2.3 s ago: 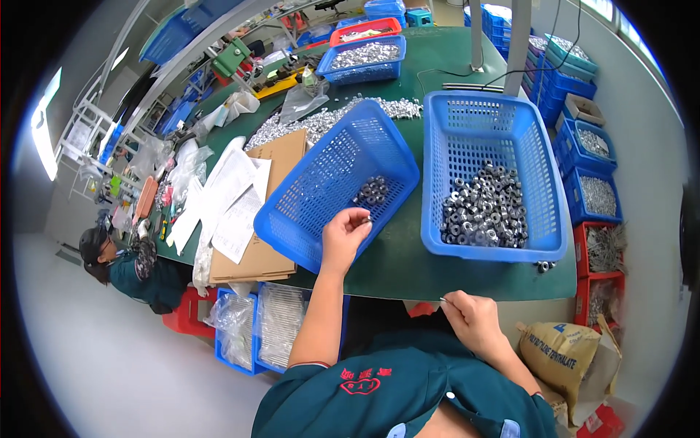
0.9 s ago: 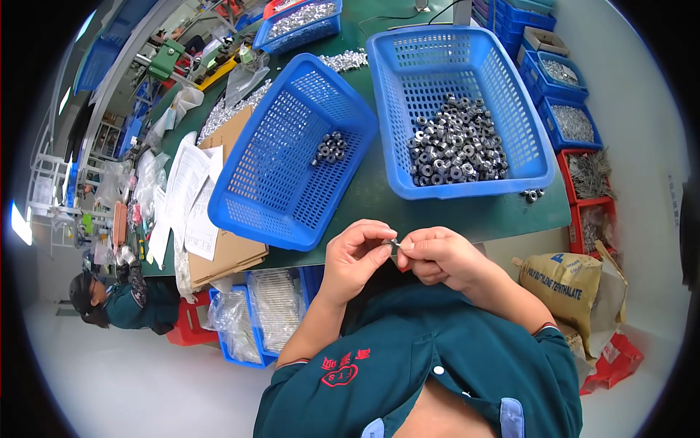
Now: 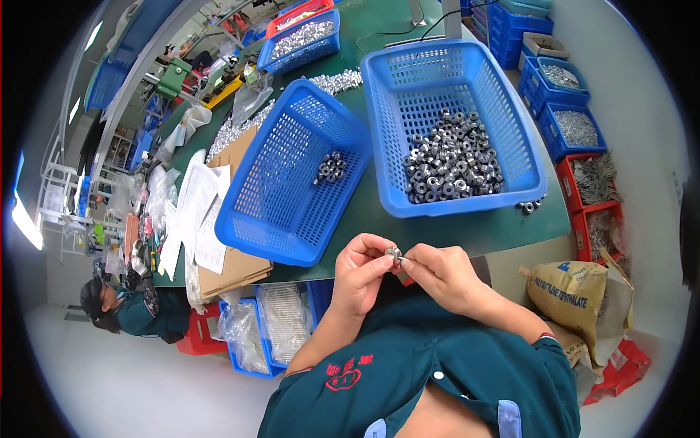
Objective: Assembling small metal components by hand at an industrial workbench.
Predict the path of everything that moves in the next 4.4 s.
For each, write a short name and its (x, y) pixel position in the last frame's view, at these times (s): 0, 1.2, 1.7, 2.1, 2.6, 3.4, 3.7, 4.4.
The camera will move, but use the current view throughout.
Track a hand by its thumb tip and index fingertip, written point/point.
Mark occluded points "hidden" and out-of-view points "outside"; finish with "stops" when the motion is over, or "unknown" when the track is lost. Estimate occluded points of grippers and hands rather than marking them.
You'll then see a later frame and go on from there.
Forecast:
thin metal pin: (402, 258) (438, 252) (431, 259) (400, 256) (391, 261) (399, 259) (403, 260) (448, 249)
shiny metal ring nut: hidden (319, 176) (334, 201) (382, 252) (385, 258) (389, 257) (396, 259) hidden
left hand: (388, 256)/(385, 244) (314, 185)/(317, 176) (333, 205)/(329, 192) (372, 253)/(377, 242) (380, 263)/(378, 251) (382, 263)/(382, 252) (389, 262)/(393, 254) (432, 177)/(435, 174)
right hand: (407, 264)/(411, 267) (440, 255)/(436, 266) (431, 263)/(429, 271) (404, 261)/(411, 264) (399, 265)/(410, 271) (402, 266)/(414, 268) (413, 265)/(420, 264) (453, 253)/(456, 251)

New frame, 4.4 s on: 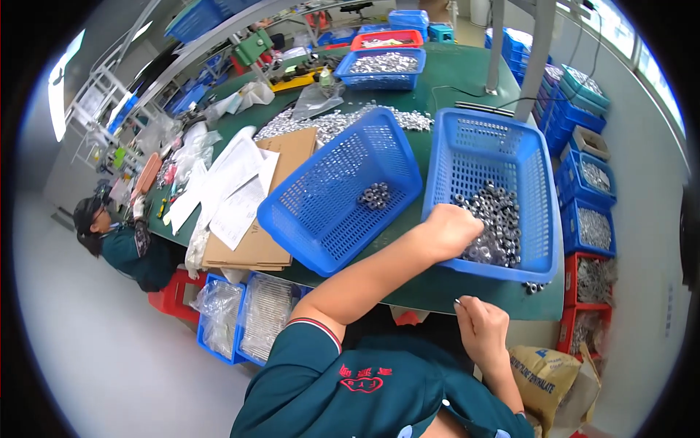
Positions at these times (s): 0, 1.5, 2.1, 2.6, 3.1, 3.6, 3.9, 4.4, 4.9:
thin metal pin: (457, 301) (418, 295) (410, 293) (409, 297) (421, 299) (452, 302) (453, 303) (437, 306) (425, 299)
shiny metal ring nut: hidden (386, 269) (404, 290) (404, 293) (417, 294) hidden hidden hidden hidden
shiny metal ring nut: hidden hidden hidden hidden hidden hidden hidden (367, 210) (388, 261)
left hand: (462, 235)/(465, 234) (373, 263)/(391, 262) (394, 288)/(396, 279) (397, 297)/(401, 283) (408, 296)/(423, 281) (465, 237)/(472, 240) (408, 193)/(411, 187) (372, 218)/(371, 207) (383, 269)/(389, 251)
right hand: (460, 306)/(464, 305) (421, 300)/(426, 299) (414, 298)/(423, 305) (417, 299)/(412, 314) (429, 310)/(434, 308) (455, 306)/(458, 305) (455, 307)/(457, 307) (439, 310)/(443, 310) (427, 302)/(433, 302)

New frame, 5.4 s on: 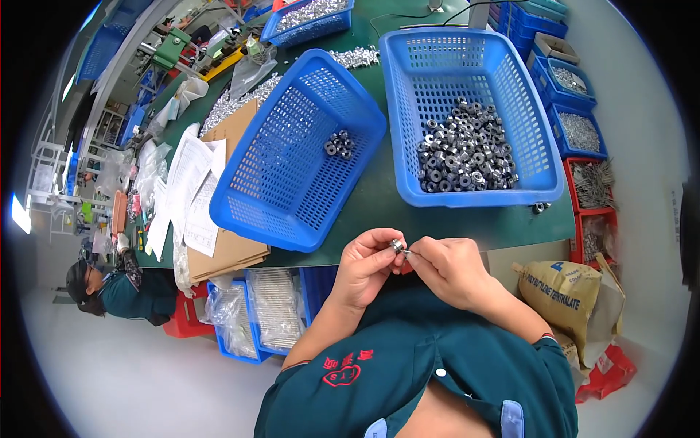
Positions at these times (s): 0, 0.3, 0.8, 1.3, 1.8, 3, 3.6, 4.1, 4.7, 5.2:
thin metal pin: (406, 252) (406, 251) (412, 249) (451, 217) (460, 239) (437, 252) (433, 254) (422, 249) (418, 251) (416, 253)
shiny metal ring nut: (398, 246) (399, 246) (406, 250) (438, 210) hidden hidden hidden hidden hidden hidden
shiny metal ring nut: hidden hidden hidden hidden hidden (332, 184) (328, 191) (367, 223) (403, 258) (401, 245)
left hand: (391, 251)/(397, 235) (395, 252)/(397, 236) (398, 249)/(403, 224) (429, 212)/(451, 191) (444, 140)/(450, 131) (334, 186)/(336, 179) (332, 196)/(330, 186) (360, 229)/(360, 215) (397, 261)/(407, 236) (394, 251)/(402, 230)
right hand: (413, 257)/(424, 259) (414, 255)/(424, 260) (417, 250)/(415, 261) (462, 225)/(463, 218) (463, 246)/(466, 243) (440, 257)/(446, 256) (436, 258)/(442, 257) (426, 255)/(432, 254) (428, 265)/(430, 262) (421, 259)/(431, 261)

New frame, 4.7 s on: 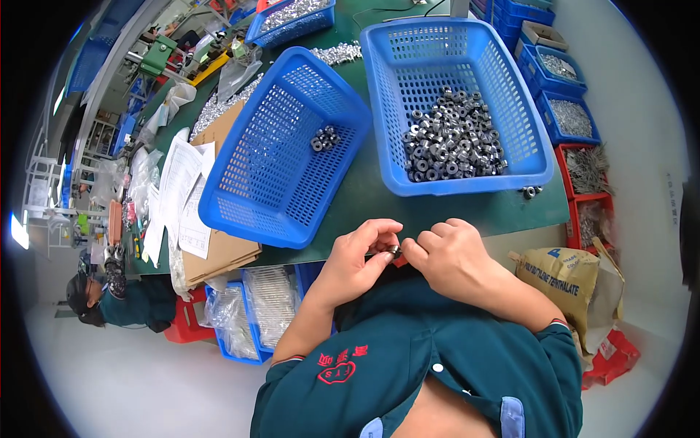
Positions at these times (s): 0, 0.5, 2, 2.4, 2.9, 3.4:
thin metal pin: (409, 242) (406, 244) (443, 231) (438, 236) (400, 238) (398, 241)
shiny metal ring nut: (394, 250) (391, 236) hidden hidden hidden hidden
shiny metal ring nut: hidden hidden (317, 146) (317, 153) (370, 225) (391, 235)
left hand: (388, 253)/(396, 227) (384, 242)/(391, 221) (319, 150)/(319, 139) (320, 158)/(315, 151) (361, 229)/(361, 214) (386, 241)/(380, 217)
right hand: (420, 256)/(422, 253) (412, 250)/(422, 251) (446, 233)/(441, 246) (441, 240)/(436, 251) (406, 244)/(411, 244) (404, 247)/(414, 249)

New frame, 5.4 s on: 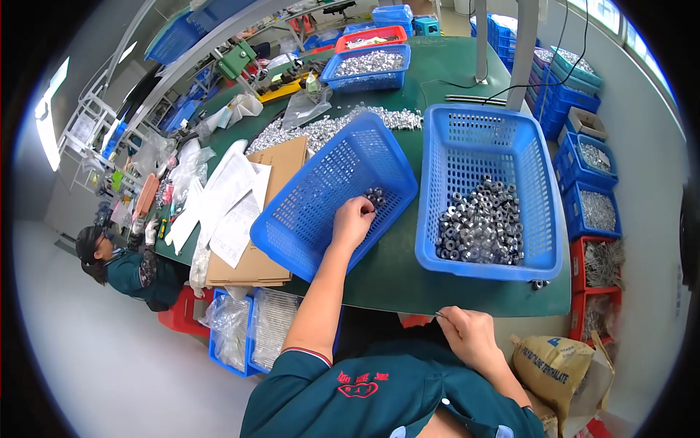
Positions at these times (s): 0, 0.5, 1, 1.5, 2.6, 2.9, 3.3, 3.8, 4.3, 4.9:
thin metal pin: (439, 314) (432, 317) (419, 296) (411, 293) (468, 282) (461, 308) (449, 306) (441, 311) (412, 295) (409, 300)
shiny metal ring nut: (366, 209) (362, 219) (387, 272) (406, 287) (460, 260) hidden hidden hidden hidden hidden
shiny metal ring nut: hidden hidden hidden hidden hidden hidden (360, 195) (356, 206) (392, 282) (403, 295)
left hand: (372, 214)/(369, 209) (371, 226)/(367, 216) (380, 274)/(385, 265) (400, 292)/(403, 278) (454, 264)/(461, 255) (479, 236)/(487, 235) (358, 198)/(360, 192) (361, 210)/(358, 200) (382, 284)/(389, 270) (399, 300)/(399, 286)
right hand: (441, 319)/(444, 317) (435, 321)/(439, 319) (423, 303)/(429, 302) (418, 302)/(422, 305) (473, 290)/(476, 282) (463, 313)/(466, 309) (453, 311)/(456, 309) (443, 315)/(447, 313) (418, 303)/(425, 302) (411, 306)/(420, 312)

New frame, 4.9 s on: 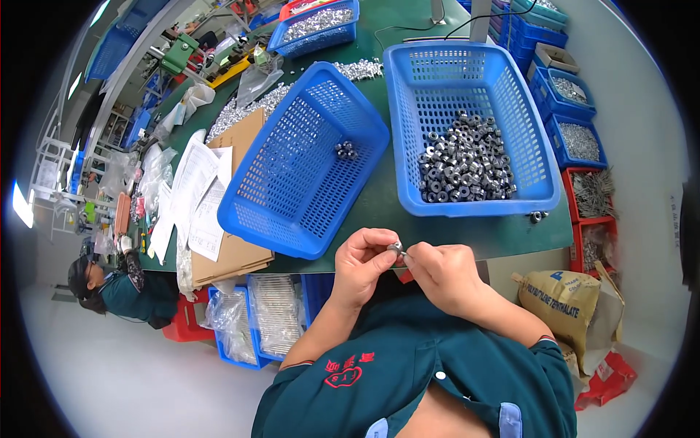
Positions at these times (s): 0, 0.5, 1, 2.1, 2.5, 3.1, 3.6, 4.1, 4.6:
thin metal pin: (404, 253) (419, 258) (430, 254) (450, 255) (446, 258) (412, 248) (410, 254) (419, 256) (462, 229)
shiny metal ring nut: (396, 249) (399, 253) (422, 250) hidden hidden hidden hidden hidden hidden
shiny metal ring nut: hidden hidden hidden hidden (338, 179) (385, 238) (404, 251) (413, 256) (449, 204)
left hand: (394, 255)/(390, 239) (398, 261)/(396, 230) (415, 258)/(435, 221) (350, 161)/(352, 159) (344, 186)/(342, 175) (378, 243)/(380, 226) (397, 258)/(400, 243) (402, 259)/(412, 224) (443, 206)/(457, 196)
right hand: (407, 259)/(419, 264) (424, 262)/(420, 274) (447, 267)/(443, 253) (455, 260)/(459, 259) (449, 264)/(453, 261) (418, 254)/(424, 253) (422, 258)/(428, 260) (424, 261)/(424, 269) (467, 238)/(470, 233)

